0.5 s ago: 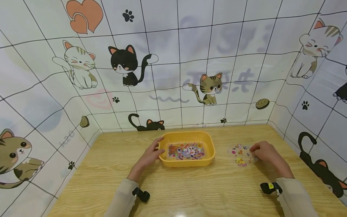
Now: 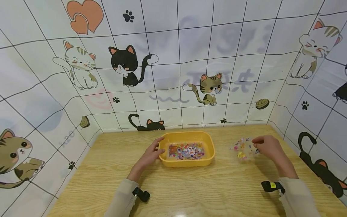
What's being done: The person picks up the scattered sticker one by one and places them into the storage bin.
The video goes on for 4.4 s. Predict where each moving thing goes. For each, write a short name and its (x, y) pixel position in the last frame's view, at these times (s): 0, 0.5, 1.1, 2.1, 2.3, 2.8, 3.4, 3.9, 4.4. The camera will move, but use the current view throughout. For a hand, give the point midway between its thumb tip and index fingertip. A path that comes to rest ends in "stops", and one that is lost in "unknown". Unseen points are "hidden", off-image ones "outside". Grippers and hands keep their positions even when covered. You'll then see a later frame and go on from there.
clear sticker sheet with colorful and yellow stickers: (245, 148) (245, 145) (244, 140) (230, 128) (227, 127) (218, 126) (203, 128) (194, 134) (188, 141)
right hand: (256, 143) (257, 139) (255, 135) (241, 123) (237, 122) (227, 121) (212, 122) (201, 129) (193, 135)

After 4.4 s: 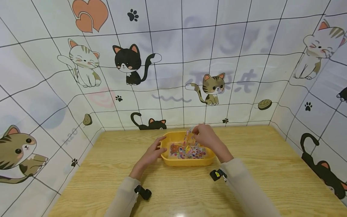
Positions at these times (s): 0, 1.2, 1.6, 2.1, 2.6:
clear sticker sheet with colorful and yellow stickers: (190, 140) (186, 150) (185, 151) stops
right hand: (195, 135) (199, 147) (197, 150) (196, 148) unknown

